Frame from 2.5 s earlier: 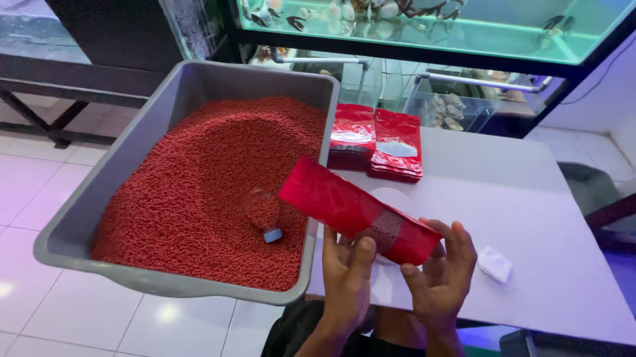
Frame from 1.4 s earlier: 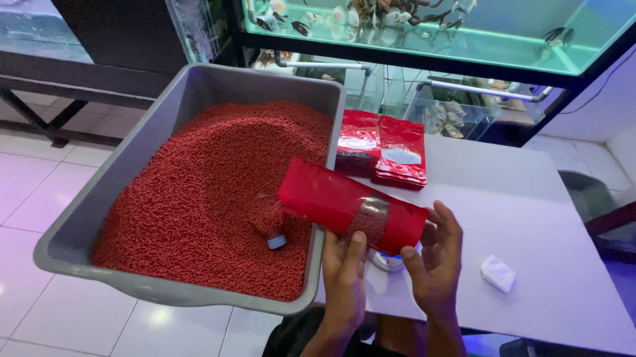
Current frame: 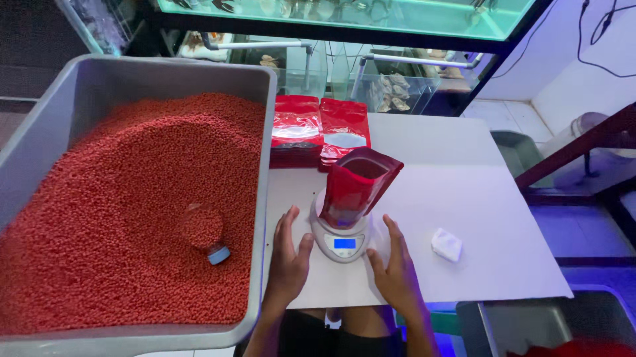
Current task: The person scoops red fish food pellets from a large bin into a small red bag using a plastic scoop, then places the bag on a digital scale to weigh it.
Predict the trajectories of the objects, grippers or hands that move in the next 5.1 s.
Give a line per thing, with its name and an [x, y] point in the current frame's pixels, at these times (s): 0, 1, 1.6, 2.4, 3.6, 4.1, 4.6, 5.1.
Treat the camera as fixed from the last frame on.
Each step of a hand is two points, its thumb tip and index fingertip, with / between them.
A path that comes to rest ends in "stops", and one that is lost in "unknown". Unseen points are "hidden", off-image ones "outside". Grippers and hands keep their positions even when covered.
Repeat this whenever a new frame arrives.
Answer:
red pouch with clear window: [355, 188] [355, 188] [355, 188] [419, 229] [419, 265] stops
left hand: [309, 242]/[296, 214] [323, 246]/[310, 217] [321, 234]/[305, 201] [403, 257]/[397, 224] [422, 270]/[424, 250] [426, 265]/[428, 259] [416, 260]/[416, 256] [407, 257]/[411, 246]
right hand: [372, 256]/[386, 222] [367, 258]/[375, 227] [376, 251]/[389, 221] [409, 262]/[434, 234] [424, 274]/[435, 253] [427, 265]/[432, 265] [446, 267]/[448, 265] [457, 270]/[463, 261]

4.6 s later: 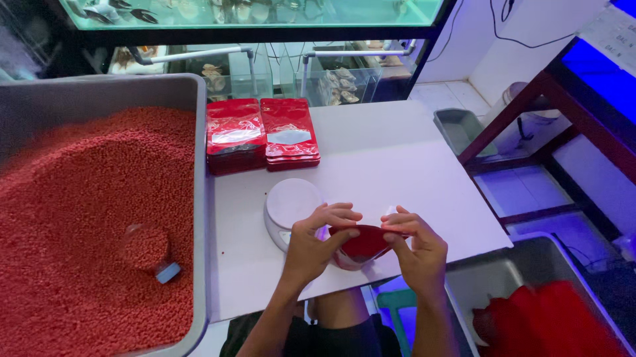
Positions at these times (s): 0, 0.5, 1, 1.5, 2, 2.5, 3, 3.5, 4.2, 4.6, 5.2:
red pouch with clear window: [363, 244] [363, 244] [366, 244] [365, 246] [364, 246] [395, 250] [490, 292] outside [540, 342] [542, 335] [517, 341]
left hand: [358, 236]/[357, 232] [350, 235]/[351, 224] [359, 241]/[355, 227] [372, 239]/[372, 234] [348, 236]/[347, 232] [393, 248]/[399, 229] [484, 309]/[498, 262] outside/[570, 327] [528, 341]/[538, 308] [525, 333]/[531, 303] [525, 330]/[520, 323]
right hand: [386, 237]/[387, 235] [397, 238]/[401, 229] [389, 249]/[393, 226] [376, 240]/[381, 235] [393, 242]/[398, 237] [414, 250]/[415, 241] [510, 301]/[510, 295] outside outside/[553, 348] [565, 349]/[560, 337] outside/[523, 345]

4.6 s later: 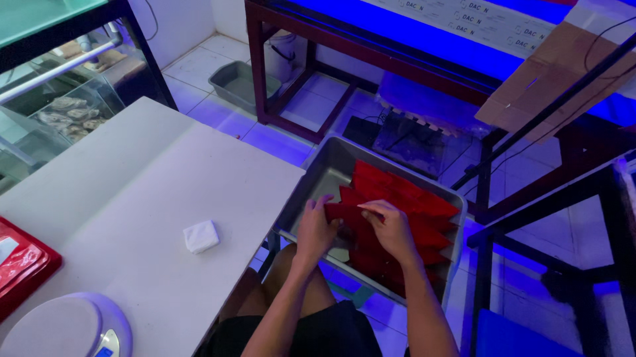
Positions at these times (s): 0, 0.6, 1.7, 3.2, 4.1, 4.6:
red pouch with clear window: [17, 259] [17, 259] [17, 259] [17, 259] outside [4, 260]
left hand: [342, 227]/[333, 202] [345, 221]/[342, 217] [335, 211]/[345, 218] outside/[74, 338] outside outside
right hand: [363, 217]/[357, 212] [361, 236]/[354, 229] [359, 235]/[355, 228] [123, 313]/[102, 285] outside outside

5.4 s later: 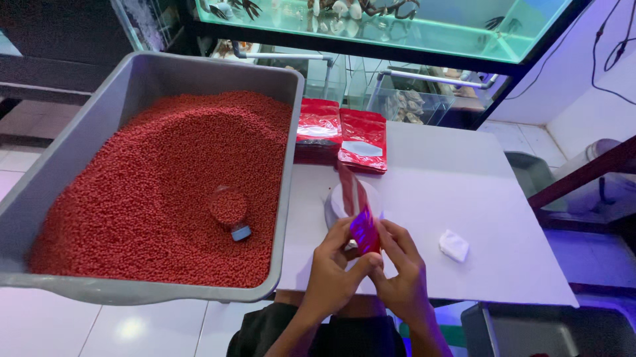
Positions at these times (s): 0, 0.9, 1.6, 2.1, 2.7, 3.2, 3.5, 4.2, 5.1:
red pouch with clear window: [358, 210] [334, 227] [334, 232] [336, 241] [392, 225] [396, 237] [395, 236] [388, 246] [405, 243]
left hand: [381, 260]/[375, 225] [379, 273]/[373, 235] [377, 269]/[367, 234] [395, 273]/[400, 245] [344, 234]/[334, 206] [351, 229]/[350, 216] [354, 236]/[355, 232] [337, 233]/[347, 227] [412, 307]/[406, 238]
right hand: [369, 260]/[378, 226] [385, 268]/[383, 257] [393, 262]/[411, 263] [396, 291]/[396, 255] [419, 308]/[427, 258] [430, 304]/[428, 265] [423, 282]/[414, 267] [423, 302]/[425, 288] [432, 298]/[430, 301]

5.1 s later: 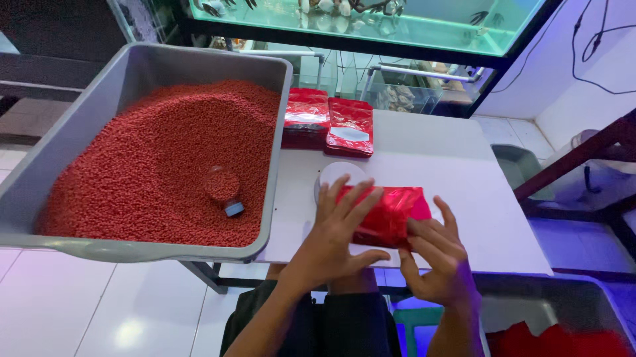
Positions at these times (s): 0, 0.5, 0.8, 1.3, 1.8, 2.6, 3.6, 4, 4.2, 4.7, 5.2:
red pouch with clear window: [388, 213] [325, 199] [239, 174] [115, 153] [113, 157] [126, 159] [152, 158] [144, 153] [144, 153] [146, 156] [150, 158]
clear plastic scoop with blue cap: [224, 188] [224, 188] [224, 188] [224, 188] [219, 205] [211, 136] [186, 82] [218, 196] [219, 207] [219, 115] [174, 101]
left hand: [389, 261]/[382, 197] [329, 201]/[317, 176] [238, 180]/[215, 148] [141, 154]/[82, 113] [139, 162]/[98, 129] [160, 175]/[109, 126] [184, 188]/[127, 131] [178, 180]/[121, 129] [176, 180]/[122, 129] [179, 181]/[128, 131] [183, 186]/[130, 132]
right hand: [406, 251]/[405, 254] [359, 275]/[376, 192] [312, 243]/[306, 172] [225, 197]/[228, 203] [226, 210]/[225, 204] [200, 145]/[216, 140] [180, 76]/[180, 66] [215, 200]/[225, 188] [210, 213]/[233, 208] [221, 81]/[232, 109] [189, 101]/[182, 84]

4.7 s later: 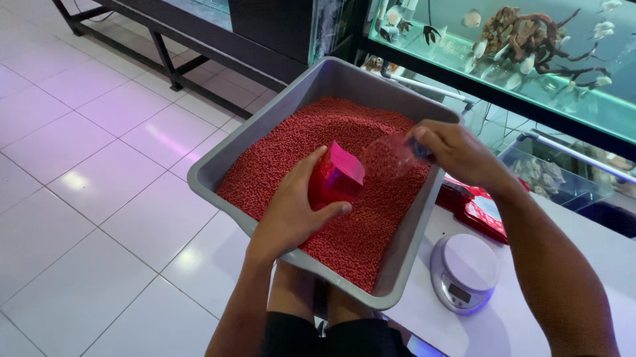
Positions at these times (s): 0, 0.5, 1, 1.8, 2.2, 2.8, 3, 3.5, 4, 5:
clear plastic scoop with blue cap: [392, 156] [374, 139] [356, 229] [390, 149] [371, 132] [373, 222] [382, 208] [371, 157] [375, 152] [382, 143]
right hand: [419, 134]/[410, 157] [397, 153]/[394, 133] [353, 228]/[374, 232] [422, 129]/[408, 137] [384, 146]/[387, 131] [360, 221]/[381, 232] [392, 179]/[401, 201] [394, 151]/[390, 144] [366, 206]/[364, 200] [413, 123]/[403, 136]

